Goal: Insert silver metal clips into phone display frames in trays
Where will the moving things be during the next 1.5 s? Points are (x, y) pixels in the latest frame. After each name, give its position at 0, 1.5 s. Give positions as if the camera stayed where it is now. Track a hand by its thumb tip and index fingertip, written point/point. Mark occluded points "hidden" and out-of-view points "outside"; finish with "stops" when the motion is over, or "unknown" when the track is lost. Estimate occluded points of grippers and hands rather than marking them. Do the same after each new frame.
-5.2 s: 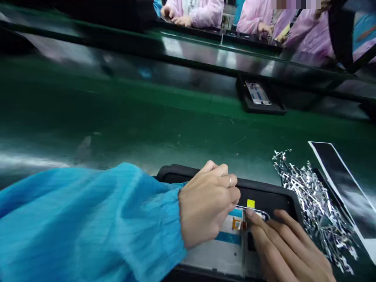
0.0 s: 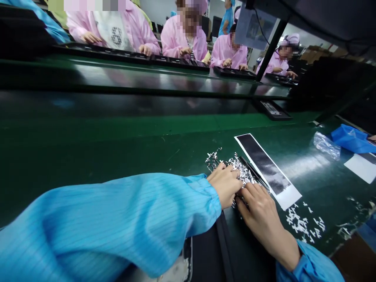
left hand: (234, 191)/(235, 192) (242, 184)/(244, 189)
right hand: (242, 196)/(239, 202) (259, 188)/(253, 189)

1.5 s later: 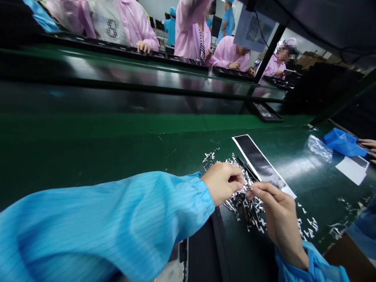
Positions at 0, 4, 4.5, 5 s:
small white backing paper scraps: (308, 223) (295, 213) (298, 206) (298, 206)
right hand: (256, 189)/(251, 190) (304, 221)/(317, 201) (325, 216)/(325, 206) (280, 209)/(278, 188)

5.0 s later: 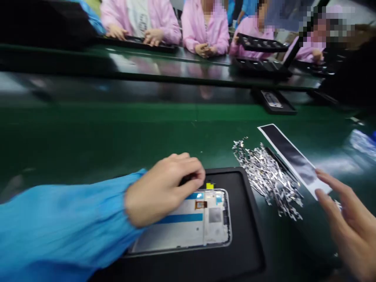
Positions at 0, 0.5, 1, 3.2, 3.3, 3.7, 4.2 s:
left hand: (202, 177)/(196, 188) (206, 186)/(203, 196) (202, 186)/(198, 198) (198, 186)/(201, 199) (198, 187)/(201, 199) (202, 185)/(207, 194) (198, 184)/(197, 199)
right hand: (319, 197)/(317, 178) (227, 213)/(219, 207) (214, 219)/(210, 214) unknown

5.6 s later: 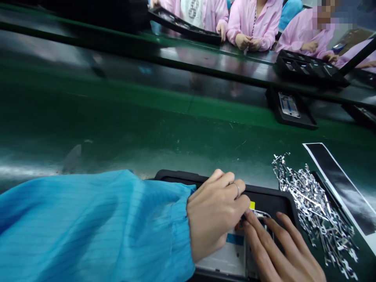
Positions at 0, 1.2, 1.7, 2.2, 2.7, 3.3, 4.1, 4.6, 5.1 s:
black tray with phone display frame: (222, 247) (214, 237) (162, 182) hidden hidden hidden hidden hidden hidden
thin silver metal clip: (247, 215) (240, 207) hidden hidden hidden hidden hidden hidden hidden
thin silver metal clip: hidden hidden hidden hidden hidden (347, 219) (369, 268) (322, 232) (305, 246)
left hand: (237, 204)/(233, 220) (193, 177)/(197, 177) (59, 147)/(84, 143) unknown
right hand: (256, 247)/(241, 228) (259, 254)/(243, 228) unknown

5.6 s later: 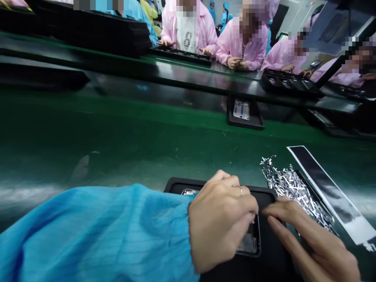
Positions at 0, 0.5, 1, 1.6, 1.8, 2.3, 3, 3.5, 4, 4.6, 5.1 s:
thin silver metal clip: (261, 212) (243, 201) (244, 203) (243, 202) (243, 202) (243, 202) hidden hidden hidden hidden (241, 202)
left hand: (253, 209)/(253, 219) (238, 196)/(235, 207) (241, 194)/(236, 208) (239, 196)/(235, 208) (238, 197)/(235, 208) (238, 197)/(235, 208) (237, 201)/(235, 208) (238, 200)/(235, 208) (237, 203)/(235, 208) (243, 197)/(240, 207) (237, 195)/(233, 208)
right hand: (279, 231)/(268, 218) (261, 228)/(253, 214) (256, 233)/(243, 221) (252, 225)/(241, 220) (252, 226)/(241, 221) (253, 225)/(241, 221) (250, 231)/(239, 221) (254, 230)/(240, 221) (253, 228)/(240, 220) (258, 228)/(240, 219) (256, 227)/(241, 217)

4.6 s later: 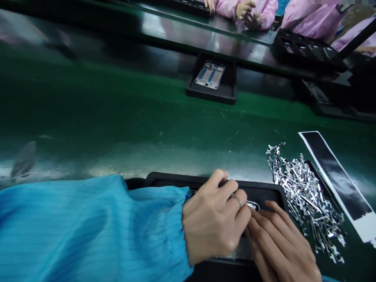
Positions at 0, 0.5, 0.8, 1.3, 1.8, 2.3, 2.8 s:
thin silver metal clip: hidden (242, 203) (238, 200) (235, 199) (232, 198) (231, 198) (229, 198)
left hand: (246, 202)/(240, 210) (238, 196)/(232, 212) (230, 194)/(225, 207) (223, 193)/(223, 200) (225, 194)/(223, 200) (223, 194)/(221, 199) (222, 195)/(219, 203)
right hand: (262, 235)/(240, 223) (259, 235)/(241, 221) (253, 231)/(238, 218) (254, 233)/(236, 219) (248, 235)/(232, 218) (248, 233)/(231, 218) (239, 237)/(225, 217)

